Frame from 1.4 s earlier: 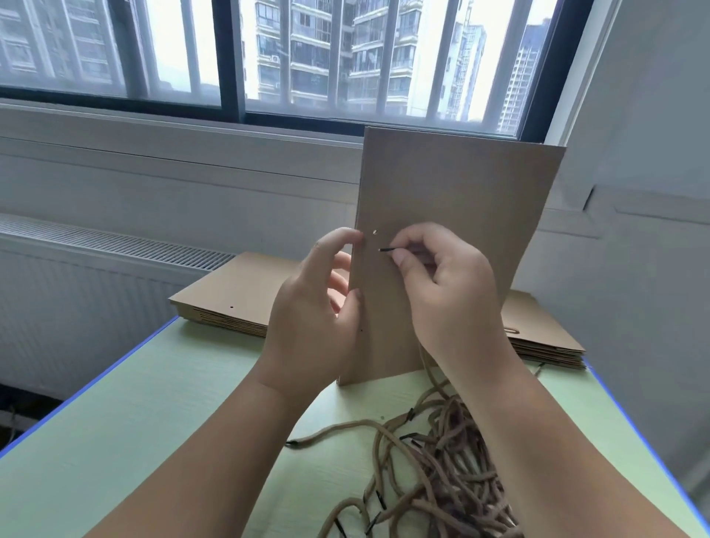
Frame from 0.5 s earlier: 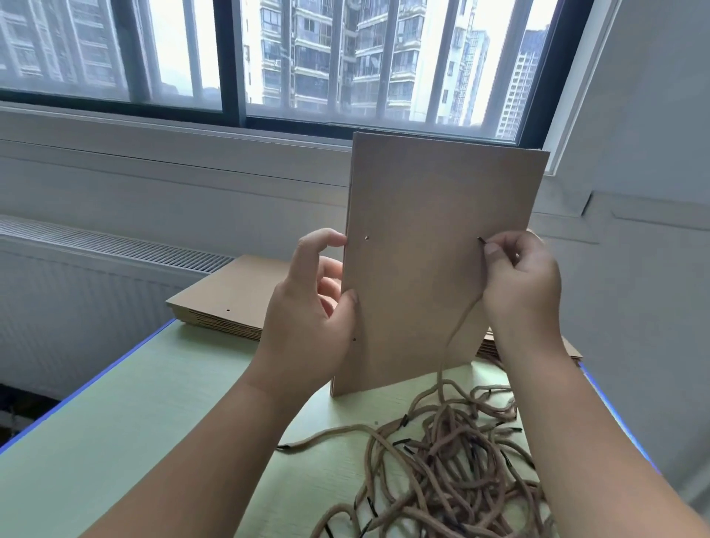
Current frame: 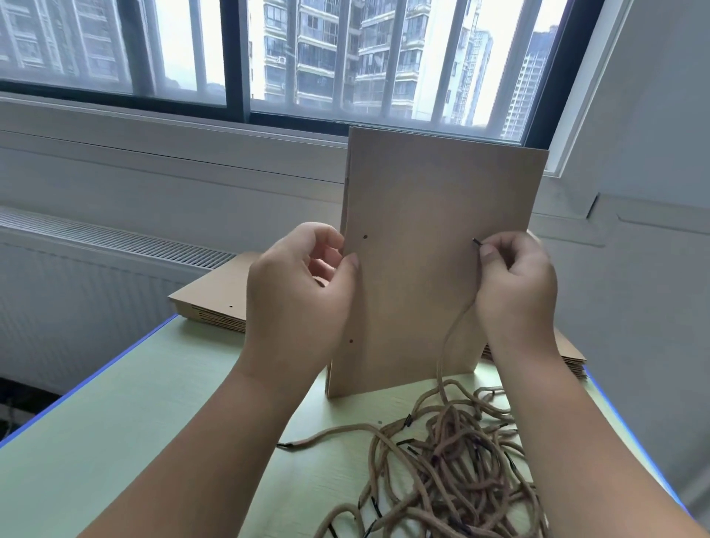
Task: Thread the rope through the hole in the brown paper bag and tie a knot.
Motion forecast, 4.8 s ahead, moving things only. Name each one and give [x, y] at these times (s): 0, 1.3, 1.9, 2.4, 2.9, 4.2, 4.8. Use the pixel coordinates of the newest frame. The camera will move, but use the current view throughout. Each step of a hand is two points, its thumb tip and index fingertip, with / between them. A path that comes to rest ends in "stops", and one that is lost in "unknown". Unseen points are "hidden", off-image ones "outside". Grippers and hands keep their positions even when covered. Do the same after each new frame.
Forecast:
brown paper bag: [425, 266] [427, 252] [428, 252] [431, 254] [432, 253] [438, 264] [446, 268]
brown rope with black tips: [446, 342] [408, 269] [404, 269] [399, 269] [431, 273] [415, 303] [429, 302]
left hand: [349, 256]/[348, 255] [377, 276]/[385, 228] [377, 271]/[399, 226] [376, 275]/[396, 267] [365, 261]/[409, 250] [346, 341]/[371, 353] [349, 349]/[380, 360]
right hand: [487, 249]/[478, 247] [400, 260]/[393, 265] [404, 255]/[400, 265] [398, 256]/[397, 269] [397, 249]/[393, 256] [417, 389]/[425, 397] [395, 365]/[395, 373]

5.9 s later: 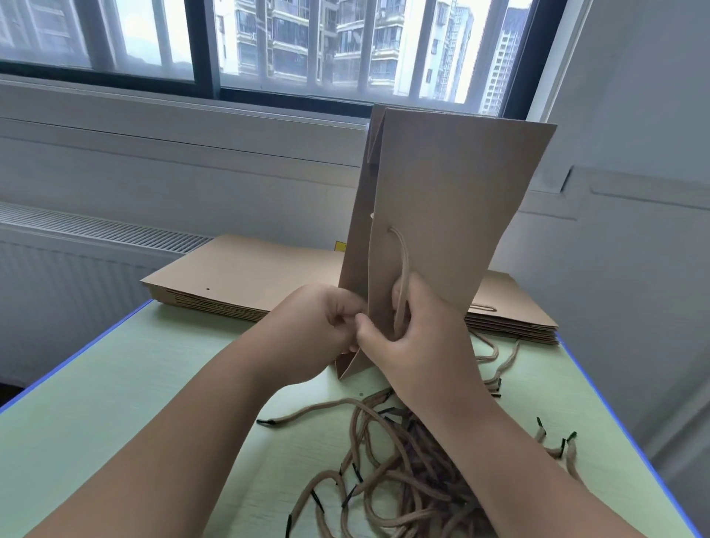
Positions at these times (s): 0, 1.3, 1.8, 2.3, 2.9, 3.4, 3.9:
brown paper bag: [433, 238] [436, 234] [433, 235] [437, 237] [511, 174] [458, 264] [377, 281]
brown rope with black tips: [405, 266] [387, 268] [391, 259] [398, 263] [387, 240] hidden hidden
left hand: [346, 327]/[353, 344] [360, 265]/[374, 259] [370, 272]/[402, 266] [379, 294]/[399, 296] [342, 247]/[364, 239] [310, 249]/[337, 228] [285, 245]/[297, 220]
right hand: [358, 319]/[398, 321] [365, 312]/[389, 317] [359, 297]/[392, 313] [368, 304]/[403, 316] [418, 259]/[429, 245] unknown

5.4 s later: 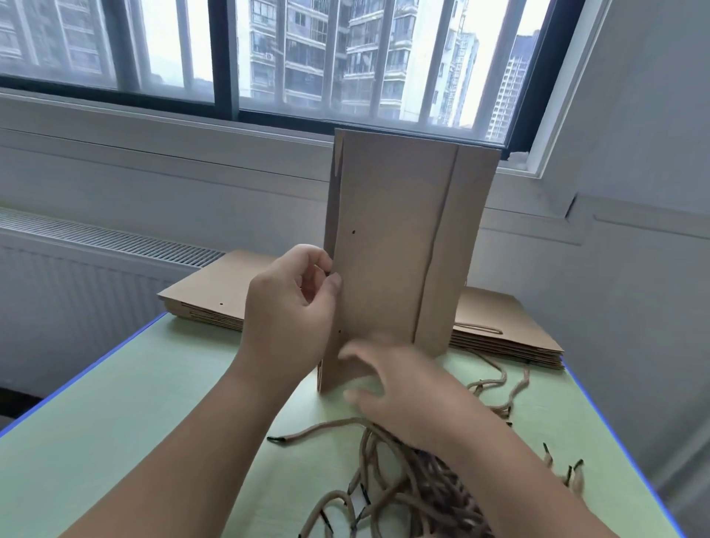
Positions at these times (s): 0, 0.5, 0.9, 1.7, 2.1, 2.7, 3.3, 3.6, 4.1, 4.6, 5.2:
brown paper bag: [399, 255] [396, 253] [407, 256] [414, 257] [399, 249] [394, 256] [398, 256] [412, 249] [416, 244] [417, 252] [431, 254]
brown rope with black tips: [361, 422] [338, 383] [414, 391] [455, 359] [443, 371] [439, 372] [447, 376] [427, 365] [384, 364] [397, 372] [409, 370]
left hand: [334, 277]/[334, 279] [336, 280]/[339, 278] [338, 282]/[338, 278] [338, 283]/[342, 276] [313, 267]/[314, 243] [339, 277]/[337, 274] [325, 266]/[337, 264] [343, 278]/[351, 231] [351, 284]/[352, 218] [341, 267]/[386, 241] [377, 282]/[384, 297]
right hand: [344, 385]/[333, 350] [359, 378]/[345, 378] [391, 323]/[389, 310] [476, 263]/[471, 266] [451, 278]/[447, 288] [454, 285]/[446, 293] [467, 281]/[462, 288] [407, 265]/[409, 285] [378, 242]/[371, 264] [381, 254]/[383, 262] [406, 280]/[404, 282]

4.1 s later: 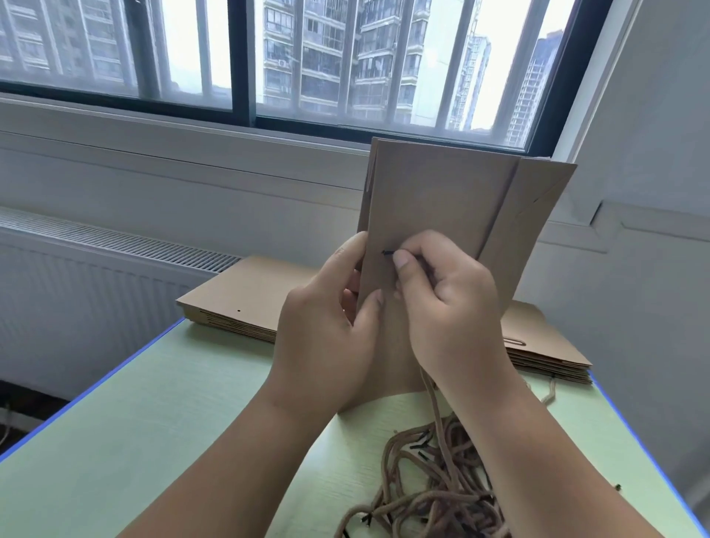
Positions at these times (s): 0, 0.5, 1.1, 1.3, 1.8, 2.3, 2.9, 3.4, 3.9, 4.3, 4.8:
brown paper bag: [444, 255] [446, 265] [461, 267] [453, 273] [435, 275] [446, 276] stops
brown rope with black tips: [432, 394] [438, 402] [442, 392] [446, 390] [415, 335] [418, 329] [445, 310] [453, 308] [447, 305] [448, 305] [454, 300]
left hand: [374, 295]/[377, 228] [366, 279]/[414, 253] [405, 295]/[411, 310] [401, 310]/[399, 332] [368, 346]/[371, 364] [365, 350]/[375, 370] [363, 355]/[389, 372] [368, 354]/[389, 370] [368, 353]/[389, 370] [368, 353]/[383, 369] [373, 355]/[391, 367]
right hand: [404, 253]/[398, 276] [407, 266]/[410, 275] [434, 294]/[433, 295] [427, 316]/[421, 325] [409, 424]/[418, 435] [403, 433]/[387, 430] [407, 378]/[422, 383] [414, 373]/[416, 380] [415, 377]/[425, 387] [412, 381]/[420, 389] [406, 371]/[415, 378]

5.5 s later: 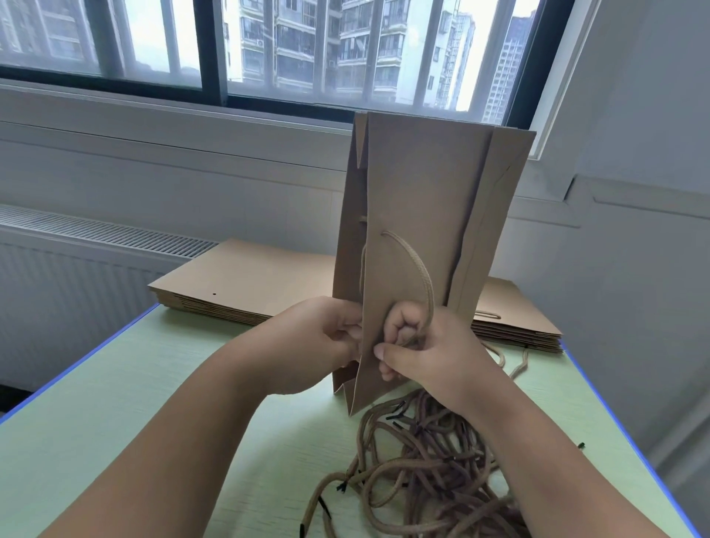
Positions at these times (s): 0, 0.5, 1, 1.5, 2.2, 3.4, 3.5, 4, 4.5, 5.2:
brown paper bag: [422, 253] [416, 251] [424, 252] [425, 243] [415, 246] [472, 224] [489, 241] [469, 237] [545, 189] [604, 198]
brown rope with black tips: [427, 277] [424, 267] [423, 268] [432, 243] [392, 247] [395, 268] [395, 268] [395, 268] hidden hidden
left hand: [350, 342]/[378, 355] [347, 338]/[365, 350] [360, 332]/[383, 346] [367, 306]/[369, 324] [351, 266]/[360, 281] [374, 284]/[362, 263] [381, 283]/[361, 243] [374, 305]/[400, 296] [378, 250]/[406, 242] [471, 196]/[476, 188]
right hand: [379, 349]/[393, 352] [375, 347]/[386, 352] [367, 329]/[389, 345] [373, 329]/[408, 331] [372, 347]/[378, 333] [369, 322]/[396, 334] [375, 318]/[399, 335] [409, 292]/[422, 296] [498, 208]/[492, 189] [596, 220]/[595, 230]

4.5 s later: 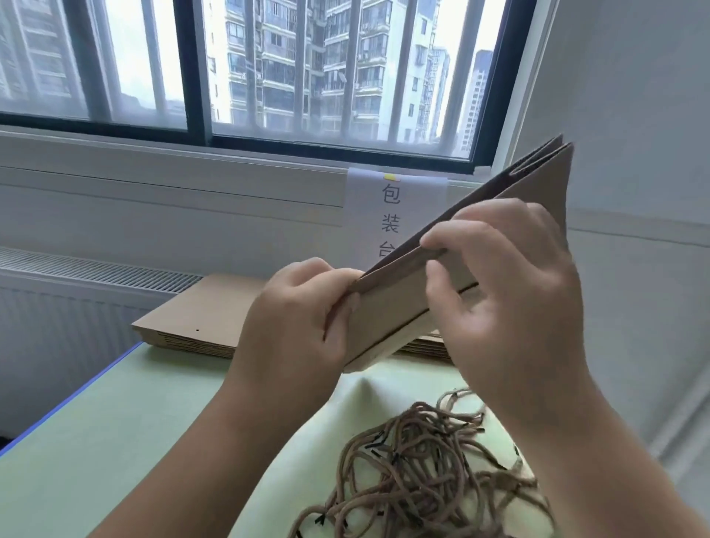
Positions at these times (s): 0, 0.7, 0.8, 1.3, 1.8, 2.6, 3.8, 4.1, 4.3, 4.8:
brown paper bag: [455, 255] [503, 255] [497, 259] [447, 312] [435, 312] [434, 317] stops
brown rope with black tips: hidden [465, 390] [465, 390] [465, 390] [465, 390] [465, 390] [465, 390] [465, 390] [451, 395] [418, 394]
left hand: [343, 291]/[369, 282] [423, 241]/[428, 233] [414, 250]/[418, 245] [392, 325]/[400, 320] [413, 357]/[412, 320] [431, 373]/[418, 330] [427, 359]/[425, 316] [419, 362]/[418, 333] [397, 369]/[398, 352] [389, 353]/[393, 335]
right hand: [443, 254]/[435, 239] [534, 258]/[534, 267] [534, 265]/[537, 275] [476, 337]/[468, 333] [459, 337]/[458, 329] [437, 361]/[433, 326] [446, 344]/[452, 306] [465, 347]/[466, 357] [474, 370]/[462, 374] [403, 355]/[395, 355]

